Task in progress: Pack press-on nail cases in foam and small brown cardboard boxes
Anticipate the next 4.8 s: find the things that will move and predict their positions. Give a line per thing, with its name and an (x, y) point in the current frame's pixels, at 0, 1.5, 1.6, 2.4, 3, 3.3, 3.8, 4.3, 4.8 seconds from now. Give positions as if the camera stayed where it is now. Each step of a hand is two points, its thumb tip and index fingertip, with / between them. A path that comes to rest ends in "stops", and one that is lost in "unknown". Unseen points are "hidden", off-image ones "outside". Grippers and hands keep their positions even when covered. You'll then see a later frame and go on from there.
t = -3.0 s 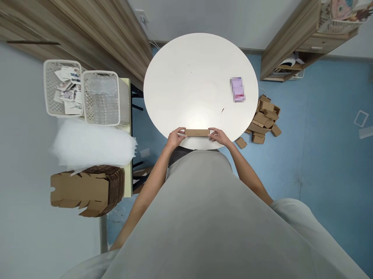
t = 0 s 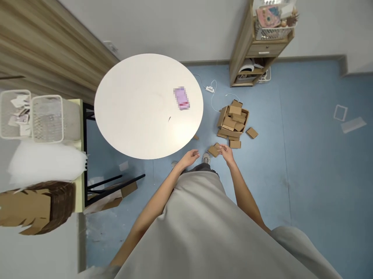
clear plastic hinged case: hidden hidden hidden hidden hidden hidden (19, 129) (27, 133) (38, 131)
left hand: (200, 155)/(200, 152) (140, 151)/(145, 147) (132, 150)/(137, 145) (63, 150)/(72, 149) (38, 116)/(32, 106) (46, 113)/(45, 105) (28, 133)/(42, 123) (40, 142)/(49, 132) (56, 143)/(58, 129)
right hand: (219, 145)/(219, 145) (156, 142)/(161, 142) (148, 141)/(153, 141) (90, 142)/(100, 142) (41, 145)/(58, 144) (43, 141)/(58, 141) (28, 143)/(47, 128) (34, 148)/(48, 126) (47, 144)/(55, 127)

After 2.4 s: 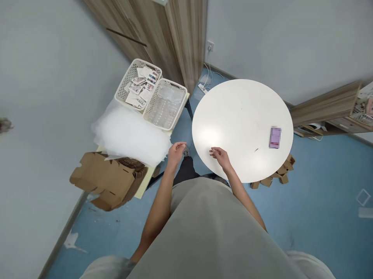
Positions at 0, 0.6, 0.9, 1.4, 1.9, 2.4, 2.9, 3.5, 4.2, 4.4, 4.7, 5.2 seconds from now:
clear plastic hinged case: hidden hidden hidden (182, 120) (196, 132) (211, 139) (223, 136) (230, 137) (225, 142) (223, 144) (217, 143) (219, 143)
left hand: (184, 144)/(186, 144) (170, 100)/(168, 89) (172, 98)/(170, 89) (182, 124)/(183, 114) (199, 142)/(196, 131) (215, 152)/(212, 135) (224, 134)/(223, 121) (229, 141)/(229, 128) (223, 134)/(222, 129) (222, 136)/(220, 132) (215, 138)/(214, 135) (180, 130)/(180, 129)
right hand: (212, 149)/(210, 149) (180, 136)/(182, 137) (184, 134)/(187, 135) (176, 132)/(186, 121) (188, 143)/(197, 124) (205, 147)/(212, 133) (220, 142)/(239, 126) (225, 144)/(236, 131) (234, 149)/(229, 147) (230, 147)/(232, 142) (223, 144)/(222, 142) (221, 143)/(222, 143)

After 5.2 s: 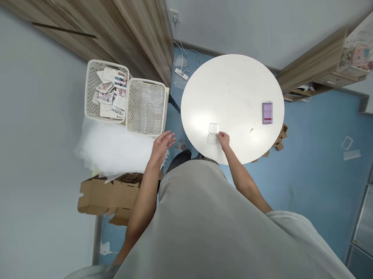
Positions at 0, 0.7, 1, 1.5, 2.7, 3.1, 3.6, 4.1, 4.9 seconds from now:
clear plastic hinged case: (213, 133) (214, 131) (214, 131) (214, 131) (214, 131) (214, 131) (214, 131) (214, 134) (213, 142)
press-on nail card: hidden (115, 104) (118, 102) (104, 99) (223, 137) (216, 142) (214, 140) (213, 139) (212, 146)
left hand: (171, 134)/(170, 132) (120, 110)/(110, 100) (127, 107)/(117, 97) (103, 99)/(106, 100) (219, 136)/(216, 138) (212, 141)/(209, 144) (206, 142)/(205, 137) (209, 140)/(207, 132) (208, 140)/(206, 136)
right hand: (215, 133)/(216, 132) (180, 129)/(183, 128) (176, 132)/(181, 131) (174, 133)/(178, 132) (228, 137)/(224, 139) (218, 140)/(219, 144) (217, 140)/(216, 141) (216, 138)/(217, 136) (217, 144)/(215, 137)

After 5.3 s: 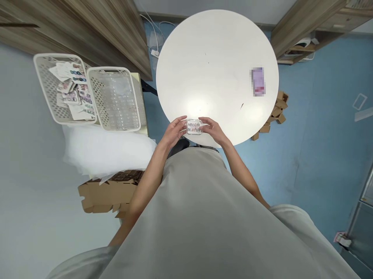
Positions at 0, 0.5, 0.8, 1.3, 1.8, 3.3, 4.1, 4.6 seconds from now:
clear plastic hinged case: (194, 126) (193, 123) (191, 121) (187, 121) (179, 110) (179, 97) stops
press-on nail card: (194, 127) (193, 123) (191, 122) (187, 121) (179, 110) (179, 97) stops
left hand: (186, 122)/(187, 117) (188, 127)/(183, 114) (188, 127)/(183, 115) (184, 125)/(179, 117) (168, 125)/(167, 121) (139, 150)/(142, 148) (140, 150)/(143, 149) (137, 151)/(140, 148)
right hand: (199, 127)/(197, 119) (196, 127)/(199, 114) (195, 125)/(199, 113) (189, 125)/(193, 121) (181, 112)/(185, 112) (175, 120)/(175, 120) (171, 125)/(171, 125) (168, 128)/(169, 128)

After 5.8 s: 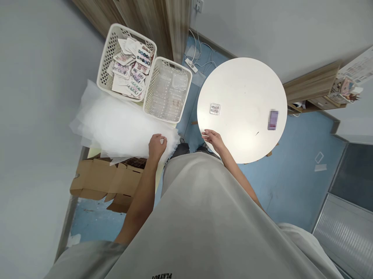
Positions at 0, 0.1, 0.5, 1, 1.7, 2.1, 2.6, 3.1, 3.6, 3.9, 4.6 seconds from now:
clear plastic hinged case: (214, 109) (214, 109) (214, 109) (214, 109) (214, 109) (214, 109) (215, 108) (220, 131) (218, 132) (228, 130) (231, 135)
press-on nail card: (214, 109) (214, 109) (214, 109) (214, 109) (214, 109) (214, 109) (216, 108) (220, 131) (218, 132) (229, 130) (232, 135)
thin white foam sheet: (125, 124) (126, 124) (123, 124) (133, 82) (234, 118) (234, 125) (236, 126) (236, 127) (234, 127) (234, 127) (238, 127)
left hand: (165, 139)/(166, 139) (163, 139)/(165, 139) (142, 135)/(144, 135) (145, 97)/(141, 102) (233, 144)/(236, 140) (225, 137)/(227, 132) (220, 112)/(216, 103) (221, 127)/(221, 118) (218, 138)/(217, 126) (227, 136)/(228, 124) (228, 140)/(232, 132)
right hand: (205, 130)/(204, 131) (204, 130)/(204, 131) (203, 131)/(203, 132) (217, 129)/(214, 128) (243, 137)/(240, 138) (240, 139)/(239, 141) (241, 138)/(240, 141) (242, 141)/(240, 145) (242, 142)/(241, 146) (243, 144)/(243, 147) (245, 144)/(243, 147)

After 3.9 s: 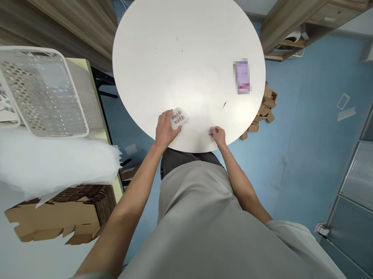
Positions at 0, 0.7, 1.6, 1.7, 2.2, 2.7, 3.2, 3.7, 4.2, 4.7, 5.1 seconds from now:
clear plastic hinged case: (178, 118) (191, 121) (188, 123) (188, 123) (188, 123) (193, 126) (190, 127) (188, 128) (190, 128) hidden hidden
press-on nail card: (178, 118) (191, 121) hidden hidden hidden hidden hidden hidden hidden hidden hidden
left hand: (180, 126)/(173, 110) (188, 129)/(191, 116) (182, 126)/(183, 126) (182, 126)/(183, 126) (179, 124)/(179, 124) (188, 123)/(187, 124) (185, 125)/(184, 128) (182, 128)/(182, 124) (183, 132)/(190, 123) (186, 123)/(185, 122) (184, 116)/(183, 121)
right hand: (211, 127)/(211, 131) (209, 128)/(209, 132) (194, 122)/(196, 119) (195, 120)/(197, 117) (190, 117)/(194, 118) (197, 120)/(199, 120) (201, 133)/(189, 123) (199, 133)/(189, 123) (200, 133)/(190, 121) (191, 122)/(193, 123) (191, 115)/(196, 117)

